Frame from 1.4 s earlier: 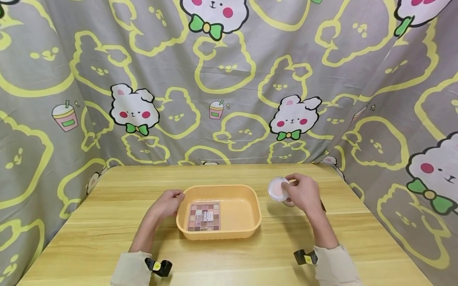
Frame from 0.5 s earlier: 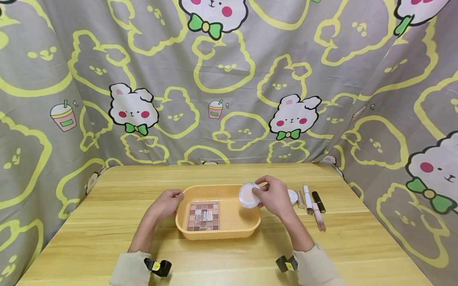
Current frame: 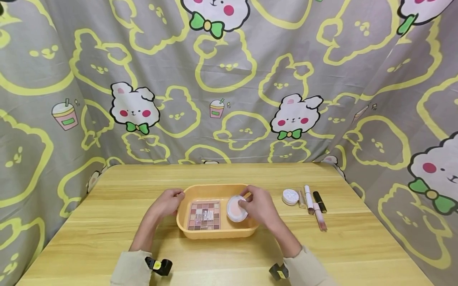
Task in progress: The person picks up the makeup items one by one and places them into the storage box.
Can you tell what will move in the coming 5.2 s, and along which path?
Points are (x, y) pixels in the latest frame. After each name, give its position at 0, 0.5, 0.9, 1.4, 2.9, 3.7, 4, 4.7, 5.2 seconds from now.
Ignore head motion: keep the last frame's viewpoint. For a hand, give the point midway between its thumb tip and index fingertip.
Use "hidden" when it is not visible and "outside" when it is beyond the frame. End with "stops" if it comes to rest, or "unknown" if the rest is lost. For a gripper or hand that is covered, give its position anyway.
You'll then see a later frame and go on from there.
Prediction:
round pink blush compact: (238, 208) (231, 216) (232, 218) (232, 220) stops
right hand: (239, 202) (234, 209) (234, 212) (234, 212) (234, 220) (238, 203) (246, 192) (275, 181) (285, 184)

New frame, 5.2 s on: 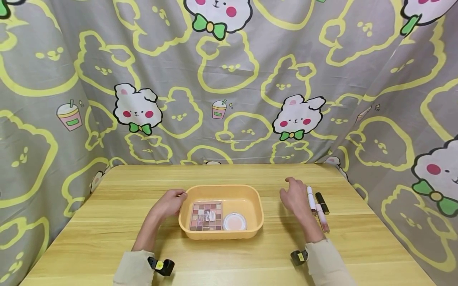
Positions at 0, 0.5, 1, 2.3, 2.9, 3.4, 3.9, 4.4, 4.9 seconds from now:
small round white jar: (292, 197) (292, 197) (291, 196) (287, 199) (283, 197) (273, 187) (256, 179) (238, 191) (232, 201)
right hand: (287, 185) (288, 193) (290, 194) (288, 200) (283, 199) (271, 187) (254, 179) (236, 193) (228, 205)

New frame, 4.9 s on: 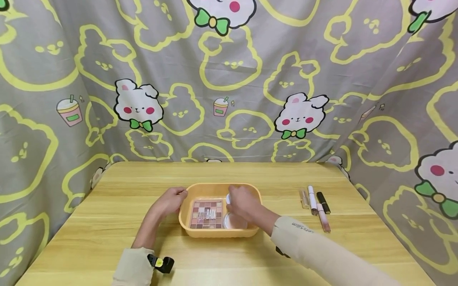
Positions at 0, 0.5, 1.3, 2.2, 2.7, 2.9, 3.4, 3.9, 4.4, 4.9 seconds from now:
right hand: (229, 203) (226, 205) (227, 206) (252, 172) (274, 171) (284, 173) (296, 180) (304, 190) stops

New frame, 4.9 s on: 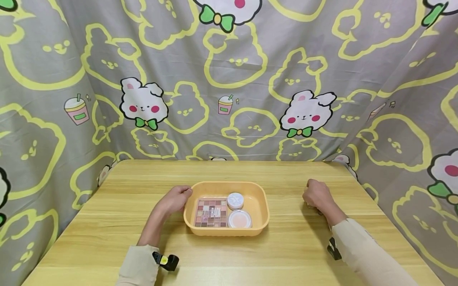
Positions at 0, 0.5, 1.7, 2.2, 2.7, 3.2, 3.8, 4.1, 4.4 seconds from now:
small beige cosmetic tube: hidden hidden hidden (294, 189) (277, 184) (263, 184) (250, 192) (247, 195) (247, 198)
right hand: (311, 193) (311, 195) (309, 191) (295, 184) (278, 177) (263, 181) (249, 190) (249, 194) (248, 195)

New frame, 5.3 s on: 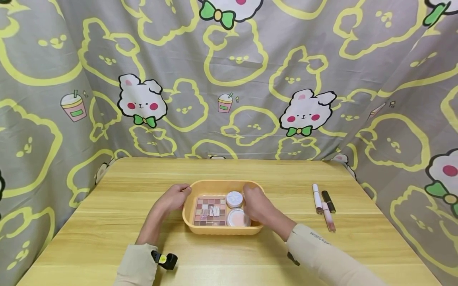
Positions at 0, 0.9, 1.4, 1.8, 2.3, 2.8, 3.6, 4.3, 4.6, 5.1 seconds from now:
right hand: (247, 203) (247, 202) (246, 200) (247, 194) (260, 180) (278, 179) (306, 191) (317, 198) stops

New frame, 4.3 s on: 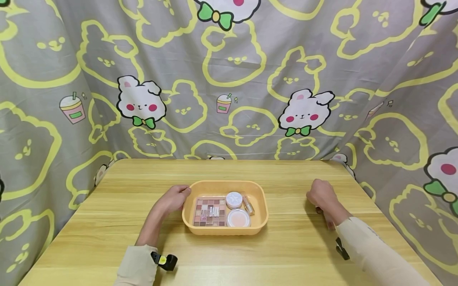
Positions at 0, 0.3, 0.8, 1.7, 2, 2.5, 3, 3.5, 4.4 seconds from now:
white lip gloss tube with dark end: hidden hidden (315, 198) (312, 198) (311, 198) (307, 197) (293, 192) (281, 189) (269, 185)
right hand: (317, 198) (318, 197) (317, 199) (316, 199) (314, 199) (310, 200) (294, 194) (282, 190) (269, 179)

